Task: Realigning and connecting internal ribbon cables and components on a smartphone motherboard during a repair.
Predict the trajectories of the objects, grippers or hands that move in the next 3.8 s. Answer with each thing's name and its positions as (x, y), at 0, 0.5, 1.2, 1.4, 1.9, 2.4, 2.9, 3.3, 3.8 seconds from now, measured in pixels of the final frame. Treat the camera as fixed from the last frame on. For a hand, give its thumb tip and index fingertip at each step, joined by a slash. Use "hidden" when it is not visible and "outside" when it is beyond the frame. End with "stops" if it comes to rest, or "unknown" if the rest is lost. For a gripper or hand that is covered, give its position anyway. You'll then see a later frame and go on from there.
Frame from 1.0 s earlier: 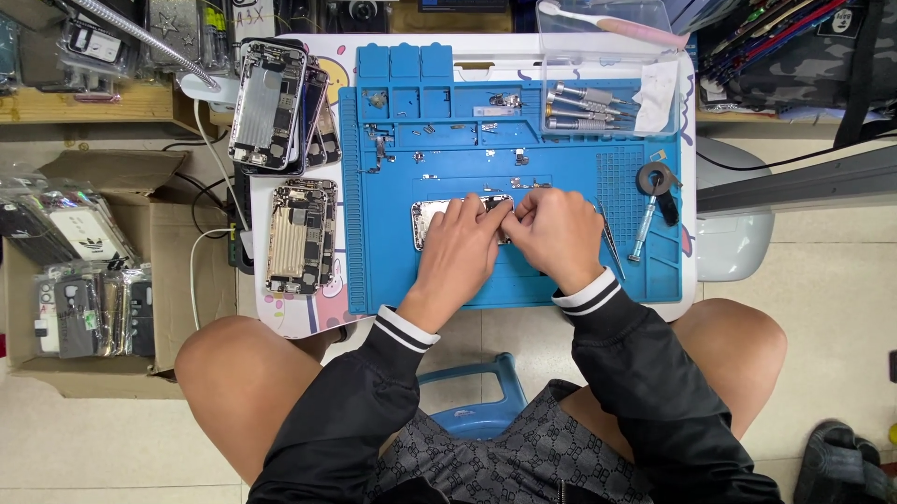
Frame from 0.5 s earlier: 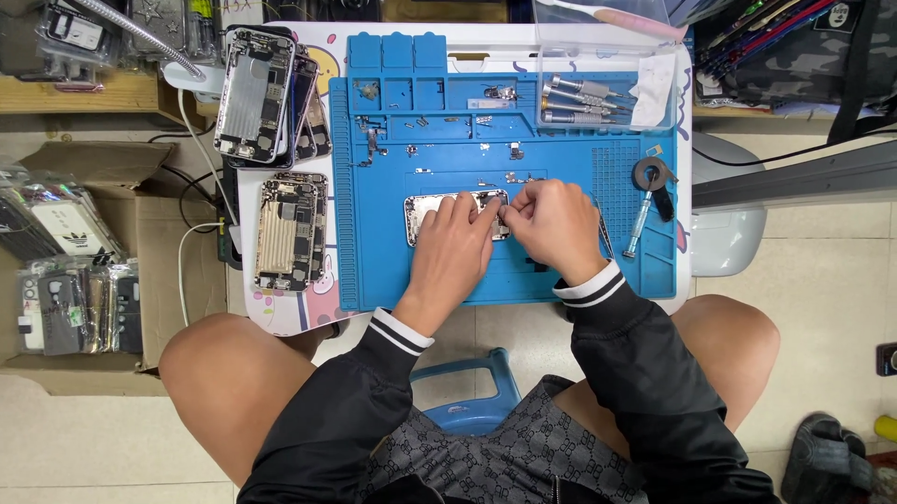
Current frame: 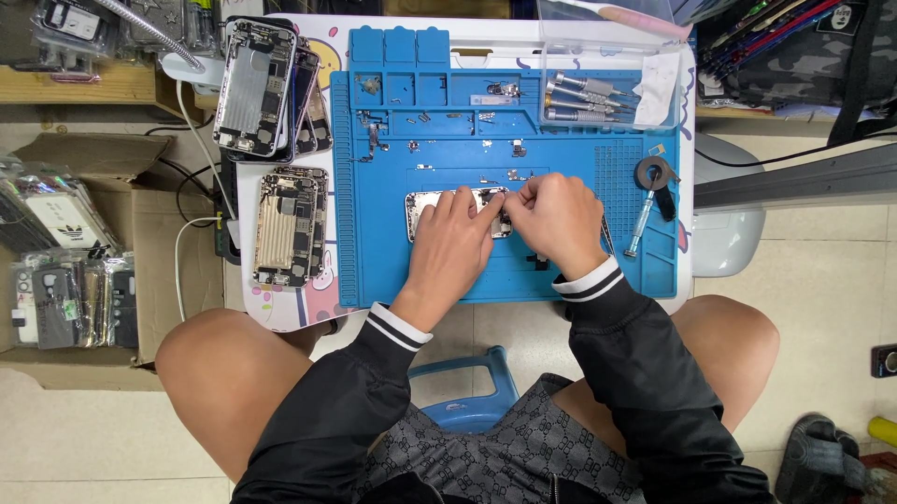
right hand: (518, 197)/(522, 221) (515, 195)/(526, 222) (513, 191)/(527, 219) (514, 191)/(525, 218) (519, 209)/(521, 222) (520, 210)/(519, 219) (517, 210)/(516, 219) (513, 217)/(515, 218) (504, 212)/(514, 224)

